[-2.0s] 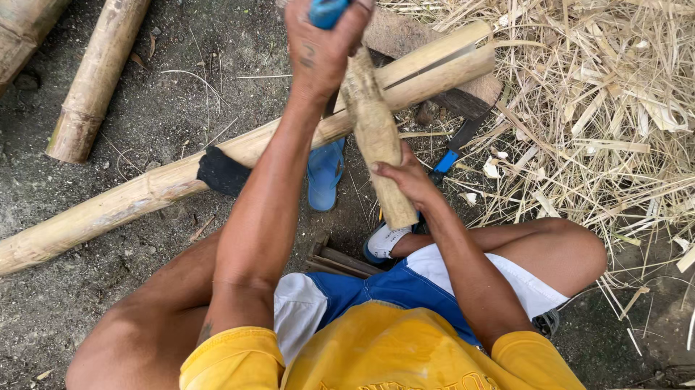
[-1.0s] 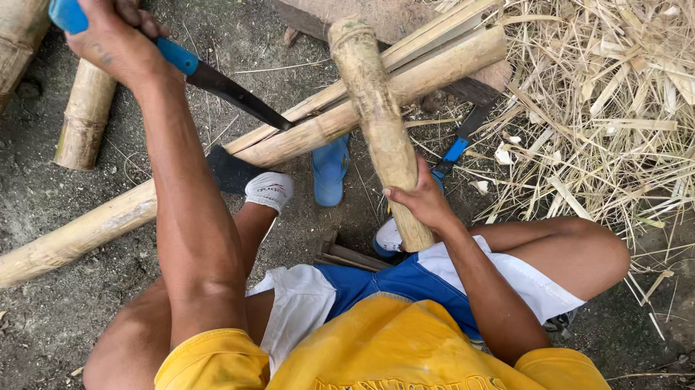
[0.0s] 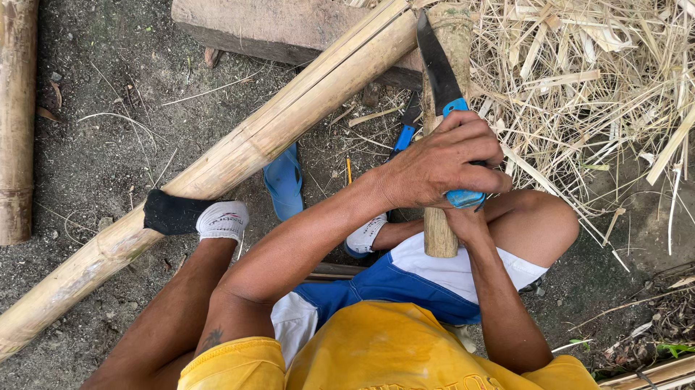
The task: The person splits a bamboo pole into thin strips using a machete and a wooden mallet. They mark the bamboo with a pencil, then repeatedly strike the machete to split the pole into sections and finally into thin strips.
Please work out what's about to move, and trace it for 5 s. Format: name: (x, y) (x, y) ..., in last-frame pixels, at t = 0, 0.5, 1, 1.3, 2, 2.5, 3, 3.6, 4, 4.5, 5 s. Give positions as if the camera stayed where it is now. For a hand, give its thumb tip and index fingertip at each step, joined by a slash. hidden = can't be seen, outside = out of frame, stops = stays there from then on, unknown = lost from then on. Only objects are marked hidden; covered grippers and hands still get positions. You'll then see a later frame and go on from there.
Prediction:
blue-handled machete: (452, 105) (445, 104) (398, 91) (436, 53) (322, 48) (160, 95) (106, 122) (69, 127) (219, 25) (461, 103) (446, 96)
wooden club mallet: (439, 130) (447, 125) (593, 41) (431, 105) (336, 123) (588, 4) (391, 65) (310, 133) (403, 123) (432, 121) (434, 127)
left hand: (474, 218)/(499, 191) (469, 211)/(492, 186) (416, 131)/(427, 130) (464, 53)/(477, 39) (339, 37)/(348, 27) (39, 60)/(72, 72) outside/(33, 101) outside (293, 27)/(291, 25) (482, 209)/(510, 184) (472, 199)/(496, 173)
right hand: (432, 190)/(439, 174) (437, 187)/(446, 169) (584, 46)/(603, 21) (426, 136)/(446, 78) (348, 170)/(360, 119) (561, 18)/(574, 13) (384, 119)/(400, 84) (327, 193)/(338, 148) (396, 184)/(418, 146) (427, 184)/(437, 164) (424, 187)/(435, 168)

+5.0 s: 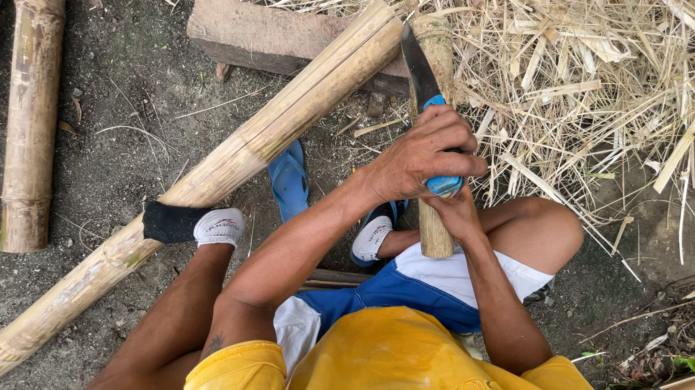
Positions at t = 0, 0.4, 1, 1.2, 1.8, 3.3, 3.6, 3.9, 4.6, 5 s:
blue-handled machete: (432, 102) (386, 117) (458, 64) (296, 149) (202, 67) (451, 101) (460, 123) (459, 120) (413, 93) (449, 116)
wooden club mallet: (432, 135) (530, 103) (460, 98) (565, 49) (361, 103) (438, 127) (437, 134) (436, 136) (626, 64) (458, 85)
left hand: (461, 199)/(482, 173) (423, 110)/(428, 109) (482, 70)/(493, 44) (338, 135)/(348, 131) (134, 2)/(153, 24) (478, 189)/(496, 169) (465, 217)/(494, 199) (467, 217)/(499, 198) (420, 139)/(430, 140) (477, 122)/(485, 100)
right hand: (424, 193)/(435, 175) (503, 152)/(538, 121) (443, 126)/(470, 70) (555, 38)/(595, 8) (375, 157)/(389, 115) (424, 182)/(432, 166) (429, 193)/(434, 178) (427, 195)/(434, 180) (660, 27)/(670, 22) (447, 131)/(470, 86)

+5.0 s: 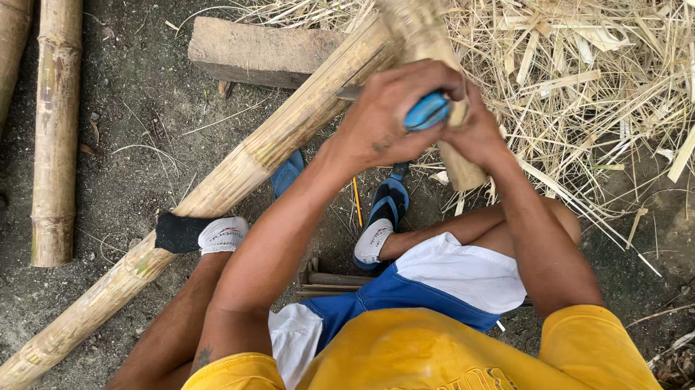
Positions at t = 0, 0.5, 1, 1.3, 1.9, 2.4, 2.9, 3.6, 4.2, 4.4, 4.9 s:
blue-handled machete: (418, 108) (278, 129) (155, 123) (156, 115) (156, 124) (421, 108) (419, 109) (375, 91) (312, 130) (327, 160) (234, 145)
wooden club mallet: (443, 87) (309, 154) (466, 56) (328, 107) (367, 131) (426, 131) (422, 133) (556, 66) (543, 70) (336, 111) (552, 52)
left hand: (446, 112)/(450, 90) (305, 111)/(299, 110) (57, 92)/(83, 96) (85, 87)/(103, 89) (126, 70)/(132, 75) (443, 198)/(463, 173) (445, 198)/(461, 174) (413, 71)/(420, 61) (319, 162)/(322, 162) (354, 164)/(357, 153) (237, 150)/(243, 141)
right hand: (435, 131)/(455, 87) (322, 194)/(333, 145) (445, 94)/(475, 62) (344, 151)/(370, 116) (373, 188)/(390, 152) (420, 186)/(429, 166) (416, 187)/(417, 180) (574, 39)/(604, 28) (541, 49)/(569, 32) (358, 173)/(380, 124) (542, 45)/(546, 42)

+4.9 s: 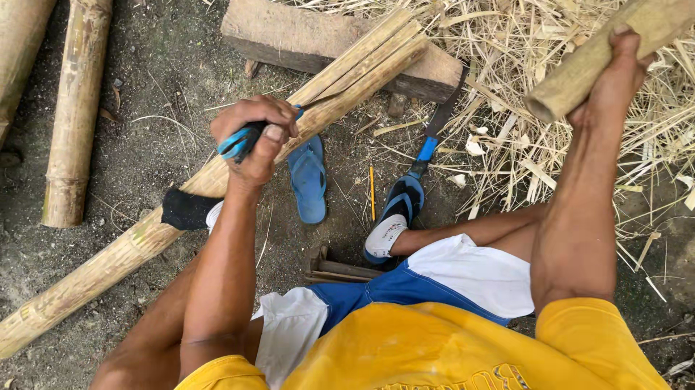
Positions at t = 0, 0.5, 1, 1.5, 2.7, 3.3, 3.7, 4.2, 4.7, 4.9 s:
blue-handled machete: (277, 119) (296, 60) (176, 107) (154, 125) (477, 98) (400, 20) (488, 32) (318, 99) (271, 107) (262, 130)
wooden club mallet: (603, 56) (330, 130) (549, 45) (323, 135) (452, 129) (628, 105) (439, 100) (560, 56) (524, 70) (465, 83)
left hand: (279, 125)/(285, 116) (321, 55)/(322, 49) (77, 90)/(104, 96) (64, 94)/(93, 108) (497, 182)/(516, 163) (394, 16)/(390, 13) (505, 35)/(511, 17) (350, 97)/(352, 91) (295, 97)/(296, 90) (291, 119)/(294, 112)
right hand: (595, 47)/(596, 46) (341, 177)/(355, 135) (543, 47)/(537, 41) (331, 180)/(345, 146) (441, 184)/(445, 175) (628, 93)/(663, 79) (436, 131)/(462, 85) (567, 44)/(564, 41) (506, 84)/(521, 67) (448, 114)/(459, 99)

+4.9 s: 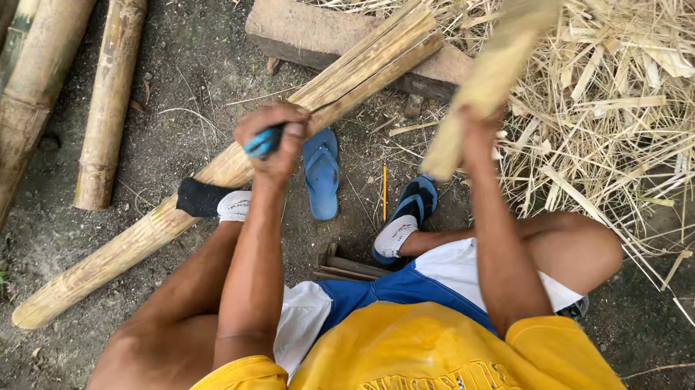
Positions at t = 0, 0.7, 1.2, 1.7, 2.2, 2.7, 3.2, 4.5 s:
blue-handled machete: (277, 133) (186, 83) (240, 106) (198, 93) (435, 62) (484, 82) (436, 72) (293, 31)
wooden club mallet: (486, 81) (586, 55) (310, 143) (349, 118) (491, 108) (469, 123) (584, 103) (445, 84)
left hand: (307, 123)/(309, 115) (82, 57)/(108, 60) (253, 81)/(252, 87) (153, 62)/(166, 77) (466, 110)/(485, 91) (504, 178)/(533, 153) (477, 79)/(484, 74) (327, 20)/(329, 15)
right hand: (467, 114)/(479, 98) (563, 65)/(610, 33) (315, 184)/(331, 151) (357, 174)/(379, 129) (466, 173)/(489, 149) (461, 182)/(467, 169) (560, 138)/(594, 114) (454, 131)/(470, 95)

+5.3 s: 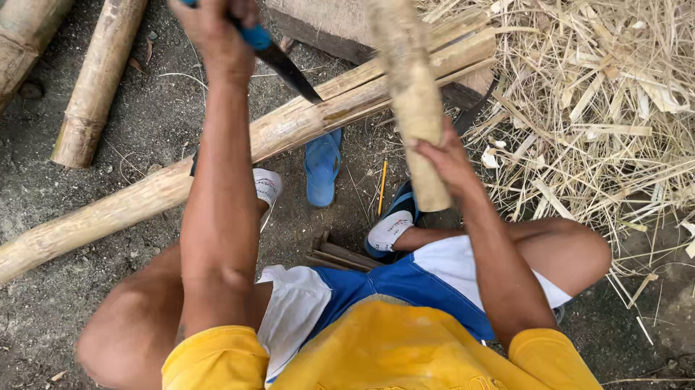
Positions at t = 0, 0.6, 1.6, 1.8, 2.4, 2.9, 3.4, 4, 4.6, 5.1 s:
blue-handled machete: (258, 41) (300, 43) (556, 114) (538, 117) (524, 99) (562, 80) (387, 99) (329, 43) (321, 51) (321, 38)
wooden club mallet: (413, 97) (312, 131) (492, 135) (490, 142) (517, 142) (468, 108) (625, 110) (436, 110) (321, 135) (418, 110)
left hand: outside/(227, 4) (327, 50)/(328, 42) (559, 194)/(589, 176) (530, 197)/(564, 181) (518, 171)/(542, 154) (561, 99)/(578, 84) (406, 106)/(423, 100) outside/(316, 1) (333, 38)/(315, 31) (372, 32)/(358, 32)
right hand: (415, 144)/(438, 111) (320, 176)/(332, 150) (476, 192)/(484, 178) (474, 198)/(486, 180) (501, 188)/(521, 167) (482, 143)/(510, 107) (613, 107)/(621, 103) (433, 152)/(455, 118) (332, 172)/(345, 142) (407, 162)/(425, 139)

